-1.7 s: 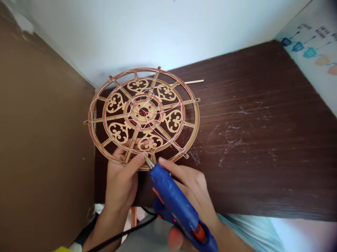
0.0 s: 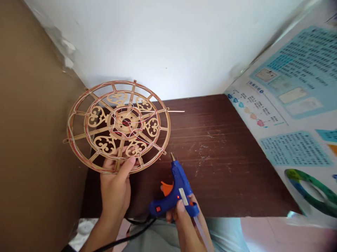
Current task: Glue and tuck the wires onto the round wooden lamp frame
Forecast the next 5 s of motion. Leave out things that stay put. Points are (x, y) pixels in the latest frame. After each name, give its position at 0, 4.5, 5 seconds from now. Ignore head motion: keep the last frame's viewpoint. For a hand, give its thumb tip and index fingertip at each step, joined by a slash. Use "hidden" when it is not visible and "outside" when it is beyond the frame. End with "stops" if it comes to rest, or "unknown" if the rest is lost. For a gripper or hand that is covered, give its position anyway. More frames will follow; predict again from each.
round wooden lamp frame with wires: (126, 122) (195, 178) (194, 175)
left hand: (136, 154)/(126, 148) outside/(177, 199) (207, 244)/(176, 192)

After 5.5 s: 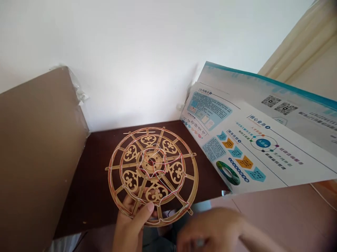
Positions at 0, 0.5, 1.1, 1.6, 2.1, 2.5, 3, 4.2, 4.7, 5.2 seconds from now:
round wooden lamp frame with wires: (152, 162) (124, 154) (124, 151) (121, 151) (123, 151) (125, 150) (125, 150) (154, 147) (151, 153) (150, 154)
thin wooden stick: (140, 132) (149, 134) (168, 138) (167, 163) (151, 166) (149, 169) (147, 172) (178, 169) stops
left hand: (154, 200)/(144, 186) (129, 179)/(121, 174) (127, 177)/(123, 174) (128, 171)/(123, 170) (127, 172)/(124, 170) (129, 174)/(124, 171) (130, 175)/(125, 172) (124, 180)/(135, 173) (138, 184)/(135, 199) (137, 189)/(140, 200)

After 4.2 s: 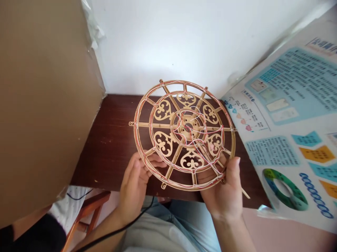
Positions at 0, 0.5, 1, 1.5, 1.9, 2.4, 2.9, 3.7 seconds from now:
round wooden lamp frame with wires: (188, 127) (181, 135) (180, 136) (178, 137) (181, 137) (184, 138) (179, 140) (175, 148)
thin wooden stick: (219, 167) (217, 166) (214, 166) (212, 165) (214, 166) (222, 169) (222, 169) (216, 172)
left hand: (142, 161)/(154, 154) (161, 174)/(151, 182) (160, 182)/(158, 187) (153, 176)/(147, 182) (133, 150)/(125, 169) (118, 165)/(120, 177) (113, 199)/(109, 206) (129, 182)/(134, 202)
right hand: (232, 156)/(208, 145) (227, 154)/(199, 149) (225, 154)/(194, 150) (219, 153)/(191, 151) (222, 153)/(195, 152) (232, 154)/(211, 150) (231, 154)/(208, 151) (224, 159)/(202, 158)

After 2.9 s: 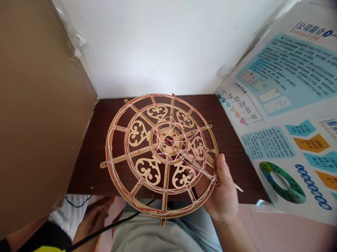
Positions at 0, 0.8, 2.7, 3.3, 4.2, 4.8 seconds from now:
round wooden lamp frame with wires: (168, 141) (165, 149) (164, 144) (165, 146) (167, 146) (183, 156)
thin wooden stick: (211, 167) (205, 171) (209, 172) (207, 171) (214, 172) (237, 178)
left hand: (110, 205)/(108, 212) (114, 190)/(123, 209) (164, 171)/(167, 176) (165, 179)/(166, 187) (147, 170)/(152, 186) (106, 149)/(107, 162)
right hand: (218, 152)/(196, 150) (211, 157)/(191, 158) (220, 161)/(194, 154) (216, 160)/(190, 155) (222, 161)/(191, 157) (240, 163)/(218, 165)

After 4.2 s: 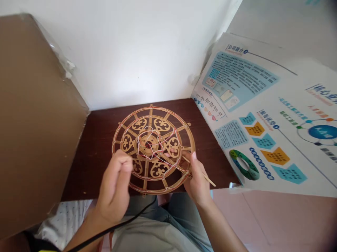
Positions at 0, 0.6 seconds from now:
round wooden lamp frame with wires: (149, 145) (161, 151)
thin wooden stick: (187, 162) (199, 162)
left hand: (127, 163)/(131, 176) (94, 150)/(97, 163)
right hand: (192, 151)/(171, 152) (199, 149)/(187, 154)

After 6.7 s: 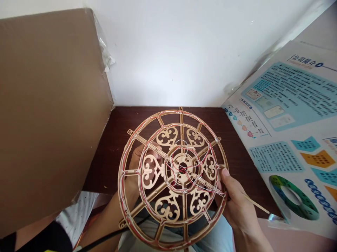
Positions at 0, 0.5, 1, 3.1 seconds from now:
round wooden lamp frame with wires: (183, 168) (180, 162) (188, 146) (175, 142)
thin wooden stick: (237, 191) (237, 189) (241, 180) (220, 166)
right hand: (219, 168)/(219, 190) (224, 169)/(221, 191) (243, 163)/(223, 175) (222, 151)/(213, 166)

